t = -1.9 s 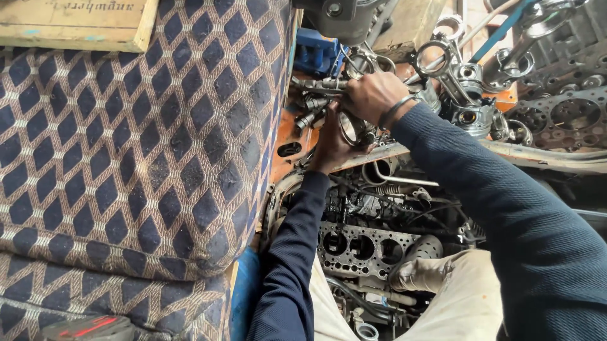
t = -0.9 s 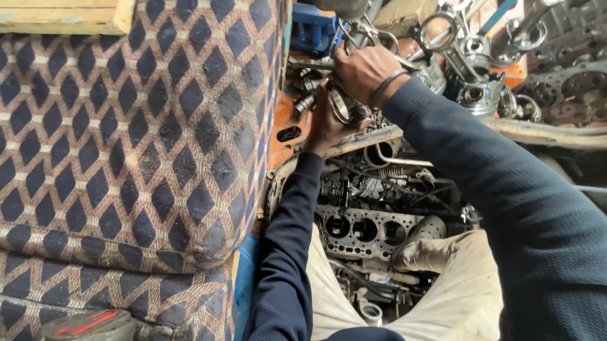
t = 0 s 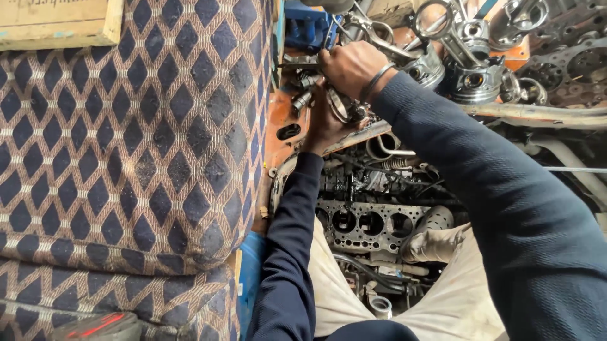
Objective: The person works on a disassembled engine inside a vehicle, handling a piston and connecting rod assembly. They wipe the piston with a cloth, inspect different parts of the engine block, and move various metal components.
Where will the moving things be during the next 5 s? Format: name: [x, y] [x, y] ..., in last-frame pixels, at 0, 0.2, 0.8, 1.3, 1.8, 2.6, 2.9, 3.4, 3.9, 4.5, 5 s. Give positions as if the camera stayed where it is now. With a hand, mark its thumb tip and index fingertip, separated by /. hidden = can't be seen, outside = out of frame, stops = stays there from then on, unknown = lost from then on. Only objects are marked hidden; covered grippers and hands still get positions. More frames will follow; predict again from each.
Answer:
piston with connecting rod: [345, 108] [345, 109] [347, 106] [346, 104] [347, 102] [347, 102] [349, 101] [346, 100] [347, 98] [343, 103] [361, 83]
thin metal hand file: [303, 65] [314, 63] [319, 64] [317, 63] [323, 64] [321, 67] [319, 69] [317, 68] [312, 60] [314, 60] [408, 78]
left hand: [368, 126]/[332, 77] [367, 126]/[331, 77] [369, 127]/[330, 75] [369, 127]/[329, 73] [369, 127]/[330, 72] [370, 126]/[332, 69] [372, 125]/[331, 69] [368, 124]/[333, 69] [370, 123]/[328, 68] [367, 123]/[328, 68] [375, 109]/[325, 68]
right hand: [328, 62]/[334, 55] [330, 68]/[334, 60] [347, 70]/[342, 52] [331, 74]/[348, 66] [336, 71]/[342, 56] [333, 75]/[348, 61] [336, 71]/[345, 56] [334, 72]/[339, 61] [330, 67]/[342, 55] [330, 71]/[336, 56] [402, 94]/[401, 97]

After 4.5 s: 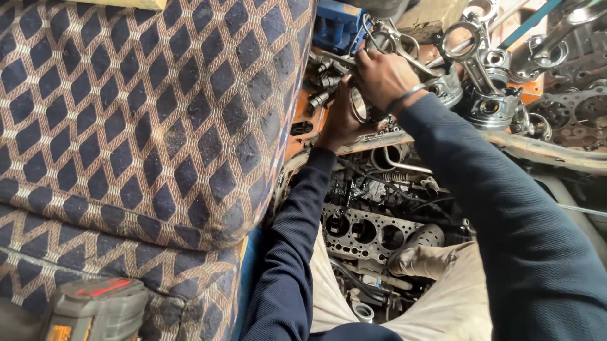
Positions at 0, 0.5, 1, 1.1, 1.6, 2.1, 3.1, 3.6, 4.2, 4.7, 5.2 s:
piston with connecting rod: [365, 106] [387, 88] [403, 82] [404, 78] [368, 104] [348, 122] [359, 115] [362, 113] [360, 116] stops
thin metal hand file: [341, 59] [437, 90] [401, 188] [405, 186] [405, 164] [351, 133] [339, 118] [339, 114] [339, 119] stops
left hand: [386, 129]/[355, 69] [398, 116]/[353, 68] [420, 74]/[409, 83] [419, 71]/[408, 79] [315, 111]/[311, 118] [303, 147]/[295, 146] [335, 151]/[322, 117] [329, 145]/[325, 114] [336, 152]/[325, 118] [335, 151]/[323, 119] [328, 150]/[324, 119]
right hand: [356, 72]/[364, 58] [429, 105]/[426, 108] [401, 200]/[400, 205] [406, 198]/[403, 204] [402, 177]/[404, 166] [359, 145]/[354, 127] [347, 134]/[343, 119] [343, 136]/[338, 116] [347, 133]/[343, 119] [344, 131]/[341, 121] [343, 135]/[339, 121]

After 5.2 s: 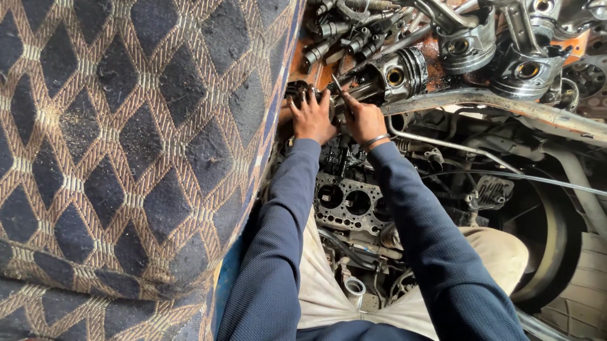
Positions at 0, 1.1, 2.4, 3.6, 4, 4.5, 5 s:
piston with connecting rod: [368, 89] [368, 84] [373, 87] [374, 85] [370, 75] [371, 76] [371, 80]
thin metal hand file: [340, 89] [334, 77] [340, 80] [341, 81] [341, 75] [341, 78] [341, 82]
left hand: [328, 125]/[325, 88] [319, 114]/[326, 87] [322, 116]/[327, 87] [325, 113]/[329, 83] [324, 112]/[328, 83] [327, 111]/[329, 81] [333, 122]/[329, 87]
right hand: [347, 109]/[343, 92] [341, 104]/[337, 82] [344, 108]/[340, 83] [345, 105]/[342, 79] [345, 104]/[341, 82] [344, 103]/[341, 84] [345, 108]/[342, 89]

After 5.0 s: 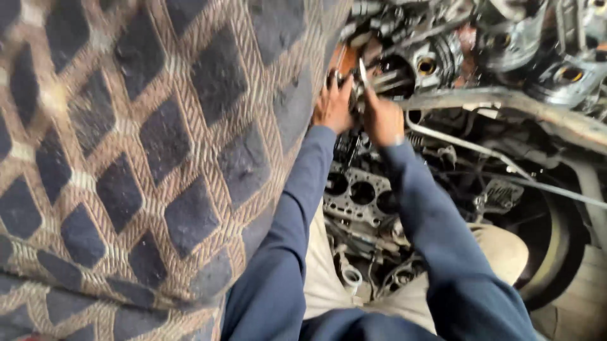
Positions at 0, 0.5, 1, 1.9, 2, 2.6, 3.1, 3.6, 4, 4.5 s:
thin metal hand file: [364, 77] [362, 74] [362, 74] [398, 96] [381, 139] [374, 82] [371, 78] stops
left hand: [350, 118]/[350, 81] [341, 108]/[348, 76] [342, 112]/[348, 77] [359, 114]/[348, 77] [361, 112]/[349, 74] [354, 116]/[348, 73] [346, 112]/[349, 71] [338, 102]/[347, 71] [342, 107]/[349, 76] [347, 117]/[348, 79]
right hand: [364, 105]/[364, 85] [362, 103]/[361, 76] [364, 101]/[363, 76] [407, 128]/[405, 115] [385, 157]/[388, 143] [380, 105]/[380, 88] [375, 106]/[375, 83] [370, 108]/[372, 81] stops

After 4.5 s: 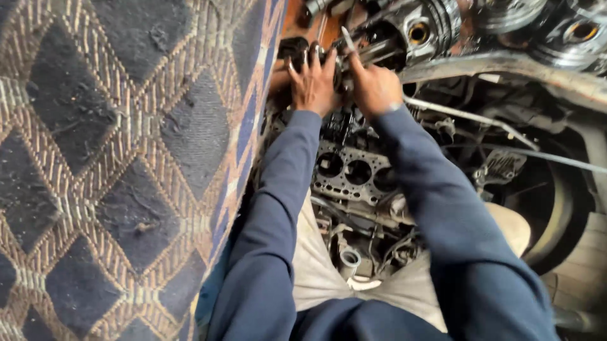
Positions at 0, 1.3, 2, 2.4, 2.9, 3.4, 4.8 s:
piston with connecting rod: [381, 49] [388, 54] [382, 48] [380, 44] [382, 43] [381, 36] [379, 50]
thin metal hand file: [350, 45] [354, 46] [353, 48] [351, 42] [354, 47] [355, 55] [356, 71]
left hand: [333, 93]/[330, 50] [338, 88]/[332, 44] [332, 88]/[325, 43] [338, 93]/[328, 44] [341, 91]/[329, 45] [335, 82]/[321, 35] [341, 89]/[328, 46]
right hand: [357, 79]/[353, 50] [357, 85]/[358, 56] [355, 85]/[355, 54] [354, 76]/[354, 47] [356, 86]/[356, 49] [359, 90]/[352, 61] [360, 94]/[363, 90]

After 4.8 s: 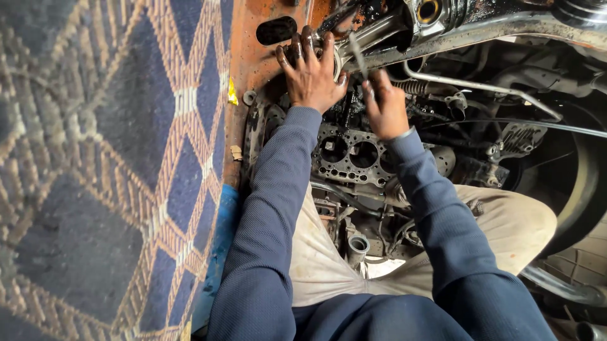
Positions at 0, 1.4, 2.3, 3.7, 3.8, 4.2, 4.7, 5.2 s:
piston with connecting rod: [384, 30] [381, 26] [382, 23] [391, 21] [392, 16] [391, 31] [395, 23] [388, 23]
thin metal hand file: [359, 59] [358, 36] [353, 28] [358, 21] [353, 8] [360, 32] [363, 20] [357, 21]
right hand: [366, 84]/[368, 79] [372, 69]/[366, 44] [366, 62]/[360, 32] [367, 64]/[363, 23] [366, 61]/[361, 17] [371, 72]/[365, 31] [370, 64]/[367, 22] [366, 63]/[363, 19]

